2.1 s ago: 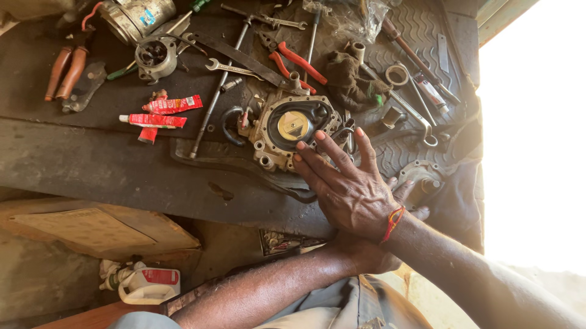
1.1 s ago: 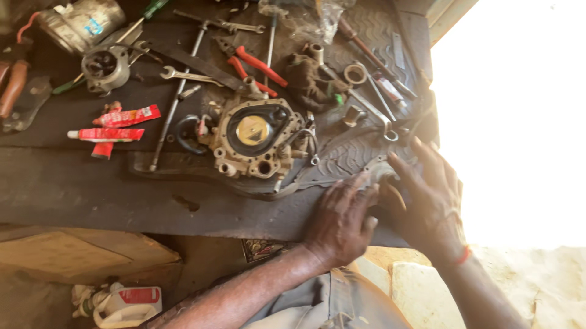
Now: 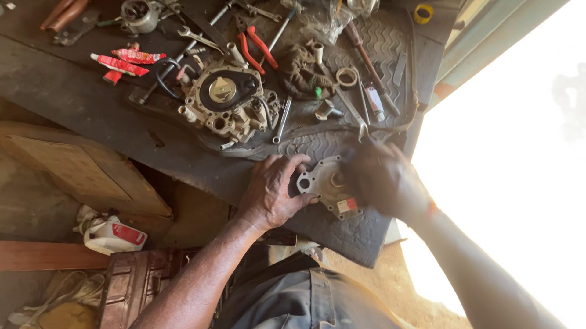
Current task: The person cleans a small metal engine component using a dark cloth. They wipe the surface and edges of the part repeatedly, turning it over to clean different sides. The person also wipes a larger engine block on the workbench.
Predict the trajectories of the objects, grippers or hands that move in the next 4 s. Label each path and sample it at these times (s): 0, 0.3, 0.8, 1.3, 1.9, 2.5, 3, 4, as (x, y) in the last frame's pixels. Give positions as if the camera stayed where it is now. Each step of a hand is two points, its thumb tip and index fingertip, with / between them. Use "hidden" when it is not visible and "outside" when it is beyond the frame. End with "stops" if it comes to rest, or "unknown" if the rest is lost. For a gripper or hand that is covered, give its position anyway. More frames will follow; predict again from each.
round metal cover plate with red sticker: (331, 186) (339, 185) (336, 209) stops
dark blue cloth: (357, 172) (357, 207) (309, 183) (260, 157) (312, 151) (316, 173) (323, 192) (327, 122)
small metal elbow fitting: (327, 111) (327, 111) (327, 111) (320, 115) (335, 150) (366, 175) (332, 196) (350, 134)
left hand: (314, 200)/(307, 160) (320, 204)/(313, 159) (310, 192)/(324, 161) (267, 164)/(260, 124) (317, 132)/(321, 136) (301, 143)/(306, 137) (339, 171)/(339, 162) (313, 106)/(326, 98)
right hand: (357, 176)/(344, 167) (357, 238)/(347, 223) (322, 189)/(318, 180) (323, 115)/(319, 105) (329, 163)/(336, 161) (383, 194)/(391, 188) (347, 206)/(354, 197) (369, 126)/(367, 122)

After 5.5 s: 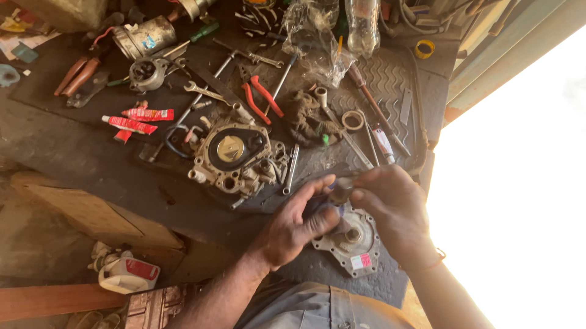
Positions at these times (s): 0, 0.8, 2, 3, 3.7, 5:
round metal cover plate with red sticker: (351, 239) (351, 239) (351, 239) (351, 239) (351, 239) (333, 235)
dark blue cloth: (325, 208) (371, 189) (324, 216) (323, 196) (407, 188) (348, 227)
small metal elbow fitting: (341, 190) (323, 179) hidden hidden (339, 172) (326, 170)
left hand: (331, 214)/(328, 180) (321, 195)/(325, 186) (325, 232)/(325, 215) (324, 222)/(320, 166) (344, 171)/(342, 148) (316, 241)/(302, 216)
right hand: (354, 193)/(361, 182) (392, 204)/(391, 191) (344, 241)/(340, 211) (329, 212)/(331, 194) (430, 190)/(422, 178) (347, 214)/(340, 205)

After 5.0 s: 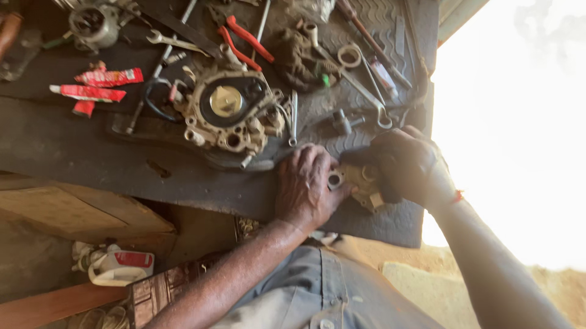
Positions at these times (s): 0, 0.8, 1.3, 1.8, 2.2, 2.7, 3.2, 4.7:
round metal cover plate with red sticker: (360, 183) (378, 178) (399, 156) (380, 158) (376, 159) (336, 178) (356, 165) (351, 159)
dark blue cloth: (385, 169) (383, 215) (430, 212) (434, 209) (442, 187) (360, 138) (368, 138) (376, 193)
left hand: (353, 189)/(334, 166) (357, 202)/(344, 170) (374, 147)/(356, 160) (343, 150)/(351, 156) (350, 165)/(355, 173) (336, 171)/(344, 175) (337, 168)/(345, 170) (325, 163)/(334, 170)
right hand: (381, 155)/(372, 148) (402, 217)/(392, 204) (450, 196)/(449, 186) (462, 190)/(453, 179) (465, 170)/(458, 161) (349, 162)/(331, 146) (354, 141)/(344, 130) (382, 192)/(385, 185)

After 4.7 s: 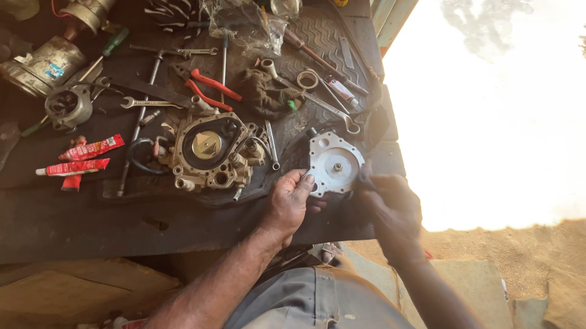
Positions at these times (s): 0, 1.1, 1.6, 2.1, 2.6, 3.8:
round metal cover plate with red sticker: (334, 165) (351, 179) (347, 179) (335, 176) stops
dark blue cloth: (364, 192) (403, 170) (380, 227) (328, 215) (308, 206) (268, 213)
left hand: (311, 175)/(321, 180) (353, 214)/(334, 192) (344, 215)/(335, 193) (331, 211)/(298, 162) (329, 216)/(293, 166) (279, 224)/(264, 189)
right hand: (370, 189)/(371, 182) (416, 159)/(409, 141) (390, 218)/(375, 203) (345, 223)/(322, 208) (322, 192)/(312, 173) (256, 158)/(242, 126)

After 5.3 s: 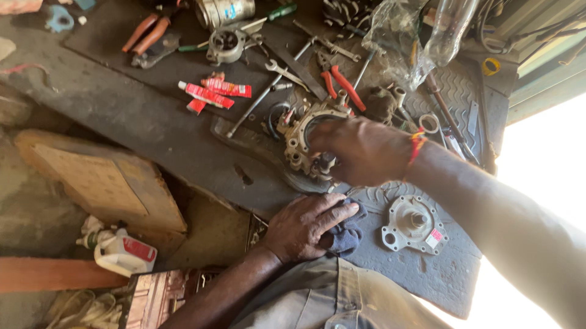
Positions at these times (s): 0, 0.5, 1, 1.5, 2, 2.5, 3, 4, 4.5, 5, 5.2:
dark blue cloth: (343, 230) (343, 233) (347, 234) (343, 238) (344, 236) (348, 239) (346, 235) (355, 235) (355, 240) (350, 238) (337, 237)
small metal elbow fitting: (325, 162) (326, 155) (328, 148) (329, 150) (326, 163) (326, 163) (326, 163) (325, 162) (328, 164) (324, 159) (315, 170)
left hand: (343, 243)/(354, 206) (340, 244)/(354, 207) (331, 235)/(351, 208) (328, 244)/(347, 211) (344, 243)/(355, 209) (335, 249)/(354, 210) (338, 248)/(357, 208) (348, 242)/(360, 207) (338, 239)/(355, 212) (336, 240)/(351, 210) (350, 251)/(350, 205)
right hand: (331, 169)/(307, 158) (324, 170)/(323, 165) (343, 180)/(327, 173) (338, 186)/(321, 175) (302, 123)/(309, 94) (260, 162)/(281, 91) (328, 162)/(338, 138) (328, 184)/(333, 159) (325, 180)/(329, 154) (322, 175)/(331, 154) (332, 196)/(342, 157)

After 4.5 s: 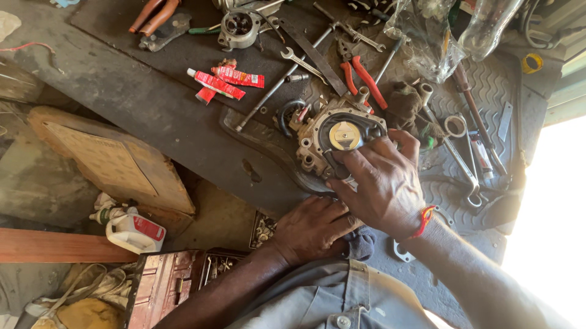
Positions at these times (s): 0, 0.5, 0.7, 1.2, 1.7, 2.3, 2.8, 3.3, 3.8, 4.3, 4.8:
round metal cover plate with red sticker: (407, 249) (407, 249) (407, 249) (407, 249) (453, 265) (477, 273) (491, 263) (448, 244) (464, 221) (410, 218) (417, 208)
dark blue cloth: (360, 243) (357, 242) (344, 243) (436, 240) (445, 241) (479, 306) (508, 288) (455, 235) (481, 213) (429, 149) (429, 149)
small metal elbow fitting: (336, 165) (332, 160) (319, 169) stops
left hand: (342, 243)/(362, 217) (340, 243)/(358, 214) (354, 258)/(357, 210) (404, 258)/(423, 204) (427, 272)/(412, 204) (442, 286)/(441, 234) (454, 253)/(454, 234) (438, 269)/(425, 204) (456, 282)/(465, 219) (386, 223)/(409, 205) (404, 230)/(412, 186)
right hand: (332, 184)/(338, 156) (329, 179)/(340, 157) (338, 203)/(352, 162) (438, 238)/(437, 210) (458, 250)/(450, 219) (501, 308)/(485, 280) (519, 300)/(511, 272) (468, 255)/(466, 235) (499, 218)/(499, 200) (464, 171)/(459, 166) (476, 120)/(485, 121)

